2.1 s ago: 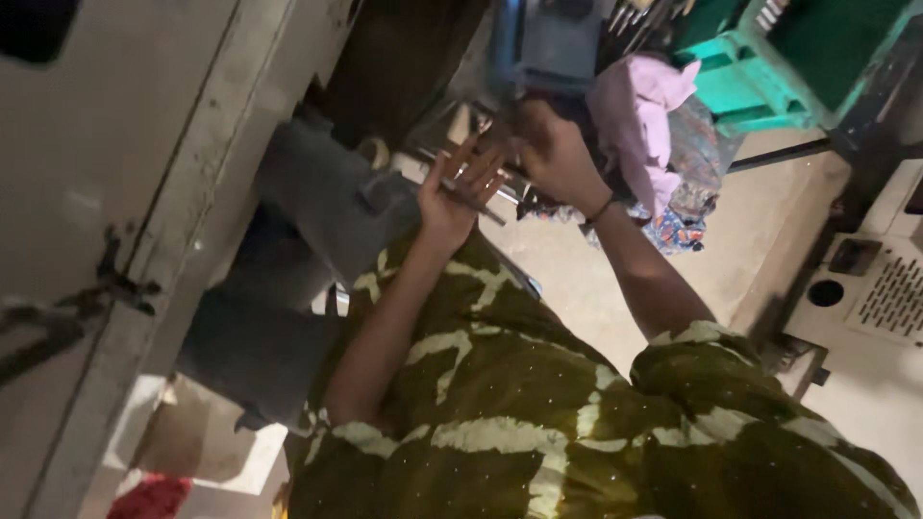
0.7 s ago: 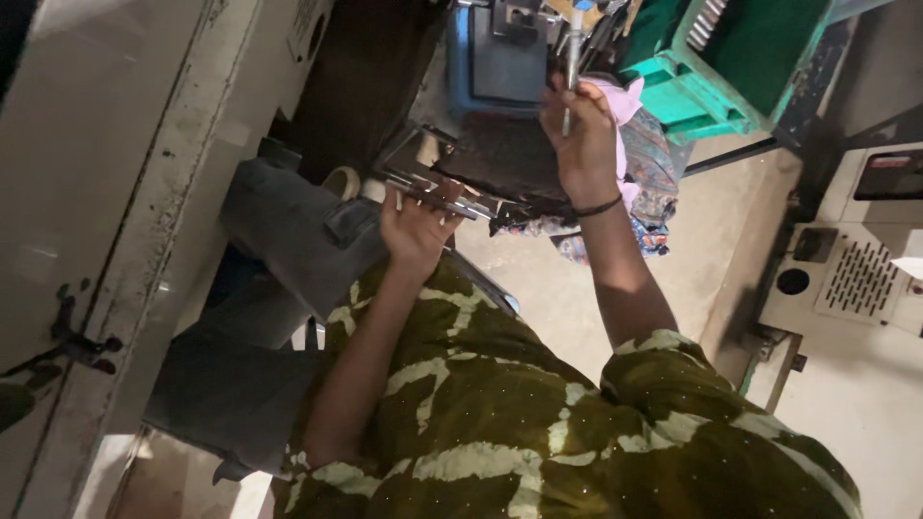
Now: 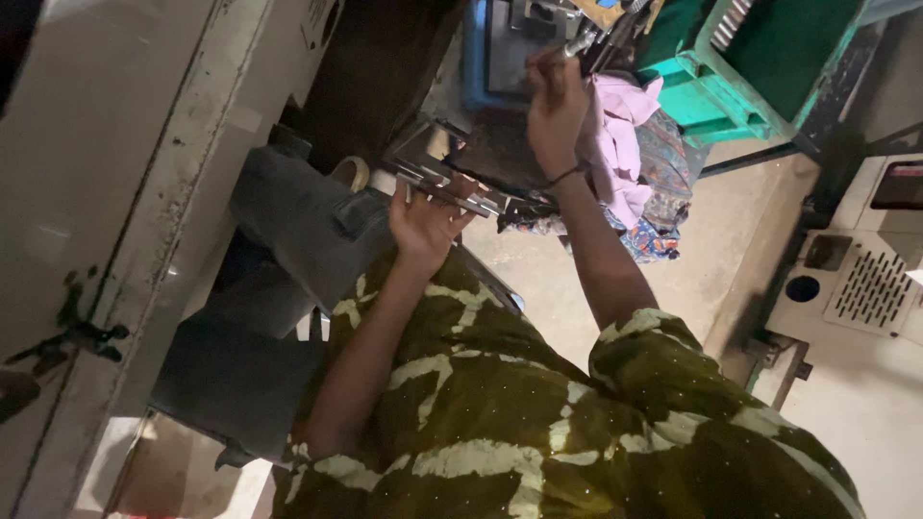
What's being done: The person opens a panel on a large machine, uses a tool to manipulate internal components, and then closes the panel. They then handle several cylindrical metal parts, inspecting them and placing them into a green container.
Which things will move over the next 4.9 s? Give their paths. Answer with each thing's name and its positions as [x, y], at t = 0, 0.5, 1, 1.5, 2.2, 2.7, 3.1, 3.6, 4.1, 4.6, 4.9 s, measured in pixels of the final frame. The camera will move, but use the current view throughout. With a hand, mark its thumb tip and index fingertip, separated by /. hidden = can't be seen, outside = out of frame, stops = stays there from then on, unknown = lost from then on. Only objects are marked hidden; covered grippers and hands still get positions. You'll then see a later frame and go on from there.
shiny machined steel shaft: [565, 55] [565, 44] [556, 36] [550, 41] [488, 140] [544, 29] [536, 40] [550, 53] [495, 139] [513, 138] [503, 166]
shiny machined steel shaft: [444, 195] [447, 193] [446, 193] [445, 191] [449, 188] [445, 188] [442, 185] [447, 200] [433, 177] [443, 209] [443, 210]
left hand: [397, 180]/[446, 170] [400, 179]/[445, 172] [401, 179]/[448, 171] [397, 178]/[446, 168] [403, 171]/[447, 154] [406, 170]/[449, 158] [400, 165]/[448, 156] [402, 174]/[436, 165] [453, 161]/[459, 162] [448, 173]/[451, 188] [442, 177]/[444, 180]
right hand: [537, 74]/[537, 60] [542, 60]/[550, 48] [544, 45]/[545, 32] [540, 49]/[546, 36] [496, 146]/[496, 137] [535, 39]/[550, 17] [524, 50]/[541, 22] [549, 52]/[558, 37] [491, 178]/[502, 169] [499, 131]/[503, 130] [508, 173]/[505, 156]

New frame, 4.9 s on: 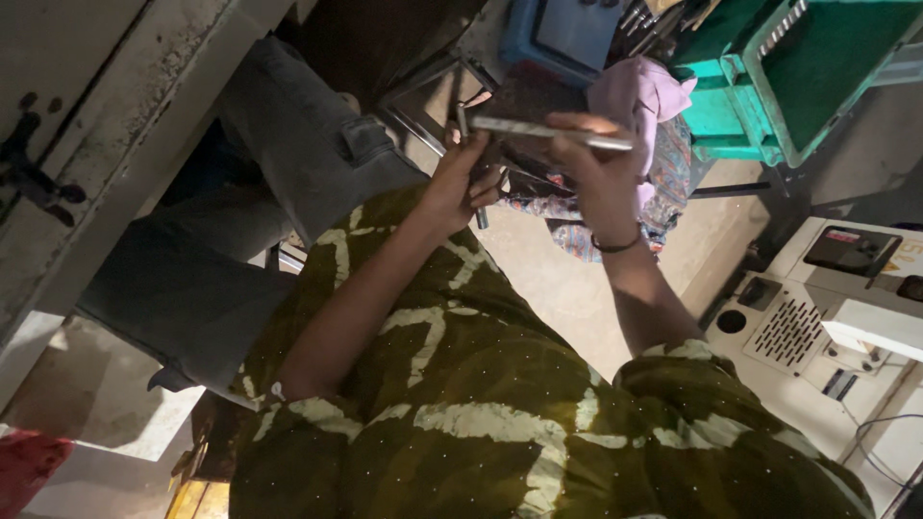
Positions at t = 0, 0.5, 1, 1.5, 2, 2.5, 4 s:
shiny machined steel shaft: [552, 133] [517, 153] [505, 157] [512, 158] [510, 166] [539, 161] [516, 151]
shiny machined steel shaft: [472, 167] [473, 175] [470, 180] [474, 176] [464, 147] [491, 163] [493, 154]
flat metal snap gauge: [456, 101] [456, 122] [456, 130] [462, 131] [468, 106] [460, 97] [480, 176]
left hand: [480, 132]/[479, 136] [483, 144]/[489, 152] [485, 150]/[490, 158] [489, 149]/[494, 157] [450, 106]/[477, 98] [427, 100]/[457, 103] [480, 153]/[493, 176]
right hand: [556, 140]/[555, 122] [523, 160]/[523, 144] [517, 167]/[516, 164] [506, 172]/[512, 170] [486, 184]/[487, 179] [515, 181]/[520, 164] [514, 170]/[517, 160]

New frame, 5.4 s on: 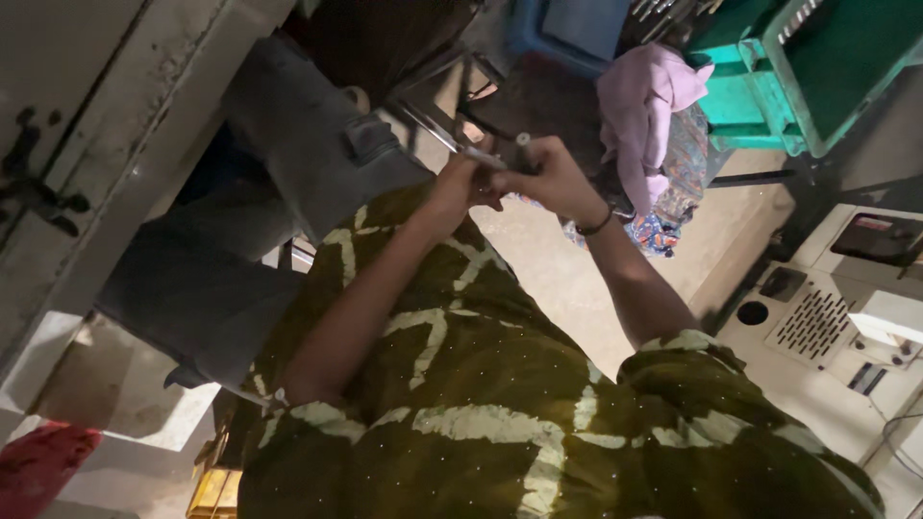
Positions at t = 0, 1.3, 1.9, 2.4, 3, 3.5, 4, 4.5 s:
shiny machined steel shaft: [525, 150] [575, 61] [604, 143] [594, 137] [572, 109] [555, 124] [539, 134] [553, 136]
shiny machined steel shaft: [487, 159] [555, 56] [580, 133] [571, 129] [543, 105] [519, 131] [502, 138] [525, 140]
flat metal snap gauge: [482, 156] [489, 139] outside outside [507, 87] [496, 133] [502, 143] [498, 135]
left hand: [478, 141]/[497, 154] [479, 134]/[490, 140] outside outside [528, 109]/[523, 112] [486, 94]/[503, 120] [489, 110]/[506, 130] [491, 108]/[506, 116]
right hand: [497, 184]/[497, 177] [561, 72]/[579, 49] [575, 149]/[596, 140] [565, 147]/[579, 140] [536, 139]/[536, 136] [532, 138]/[533, 134] [519, 145]/[533, 149] [512, 158]/[523, 155]

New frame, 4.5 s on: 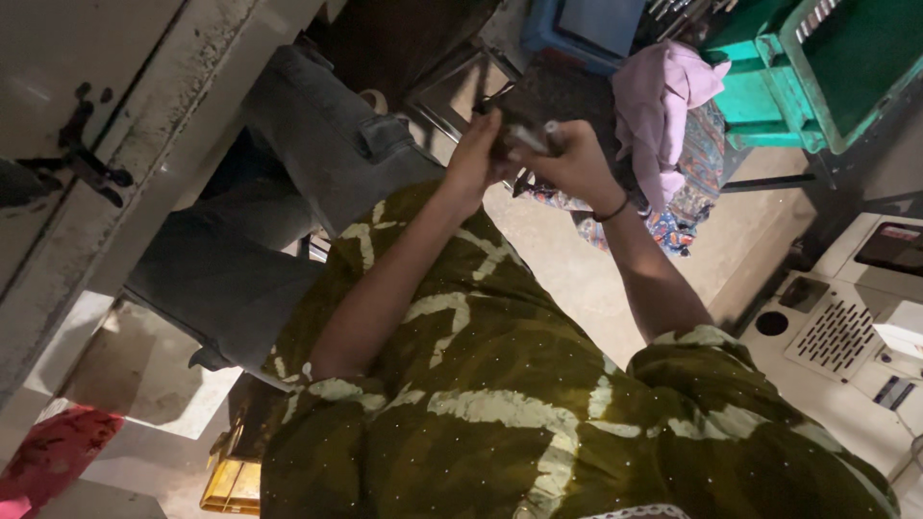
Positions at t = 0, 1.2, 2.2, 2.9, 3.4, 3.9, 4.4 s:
shiny machined steel shaft: [555, 137] [524, 141] [544, 131] [482, 141] [553, 149] [601, 105] hidden
shiny machined steel shaft: [528, 141] hidden hidden hidden [548, 151] [590, 101] hidden
flat metal snap gauge: [502, 137] [488, 143] [486, 135] [464, 125] [494, 115] [542, 94] outside
left hand: [494, 111]/[510, 118] [484, 124]/[514, 143] [482, 127]/[501, 143] [467, 129]/[471, 118] [487, 130]/[492, 123] [537, 98]/[533, 102] [578, 12]/outside
right hand: [515, 159]/[526, 156] [524, 152]/[528, 136] [508, 157]/[520, 151] [483, 169]/[486, 147] [530, 131]/[532, 144] [565, 106]/[563, 120] [605, 4]/outside

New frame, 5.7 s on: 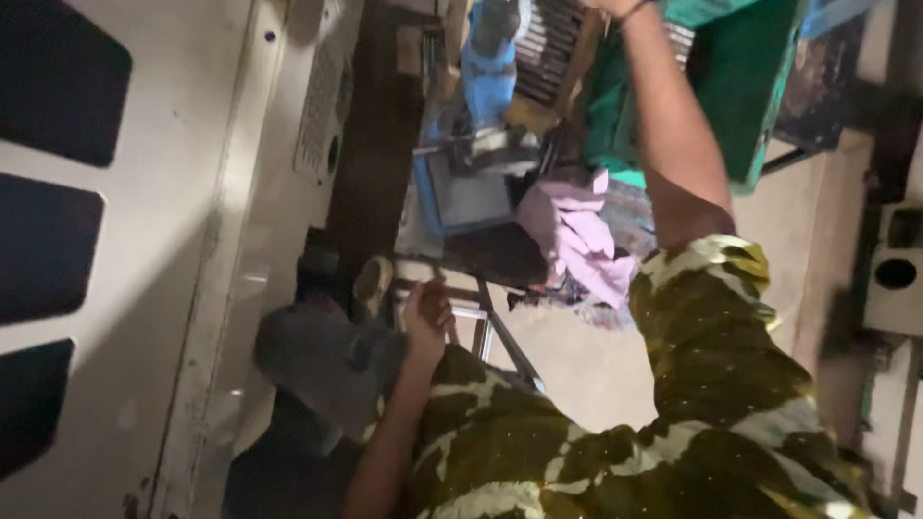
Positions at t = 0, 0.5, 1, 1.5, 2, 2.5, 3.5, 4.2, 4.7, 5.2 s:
dark stepped steel rod: hidden hidden hidden hidden hidden hidden hidden hidden [478, 302] outside
dark stepped steel rod: hidden hidden hidden hidden hidden hidden hidden hidden [486, 303] outside
left hand: [422, 281]/[442, 281] [412, 289]/[432, 291] [406, 289]/[435, 287] [414, 269]/[446, 273] [417, 252]/[458, 249] [424, 256]/[464, 253] [420, 260]/[461, 258] [339, 305]/[379, 289] [305, 495]/[325, 450] outside
right hand: [586, 10]/[583, 5] outside outside [519, 64]/[523, 61] [629, 117]/[625, 100] [633, 109]/[618, 98] [606, 120]/[593, 104] [640, 72]/[640, 65] [483, 273]/[466, 264] outside

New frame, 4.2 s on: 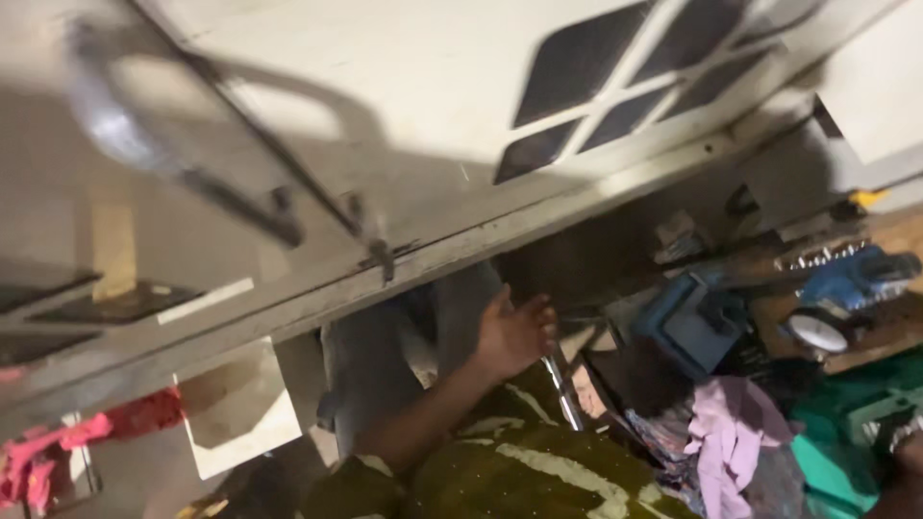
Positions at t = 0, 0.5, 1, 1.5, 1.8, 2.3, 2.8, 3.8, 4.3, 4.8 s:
dark stepped steel rod: hidden [664, 354] [305, 421] [330, 400] [345, 380] [376, 402] [385, 378] [347, 361] [345, 358] [302, 356]
dark stepped steel rod: hidden [670, 360] [312, 420] [341, 400] [358, 386] [387, 398] [401, 377] [378, 351] [407, 343] [403, 344]
left hand: [504, 287]/[544, 302] [405, 360]/[439, 349] [336, 425]/[332, 391] [361, 416]/[371, 406] [362, 411]/[378, 409] [384, 401]/[408, 416] [329, 377]/[367, 394] [350, 363]/[357, 346] [341, 349]/[347, 333] [261, 328]/[301, 300]
right hand: [841, 354]/[842, 352] [710, 331]/[684, 323] [294, 394]/[290, 416] [320, 395]/[285, 378] [369, 378]/[350, 336] [391, 383]/[356, 369] [412, 379]/[405, 371] [390, 364]/[393, 359] [401, 371]/[404, 365] [391, 361]/[392, 365]

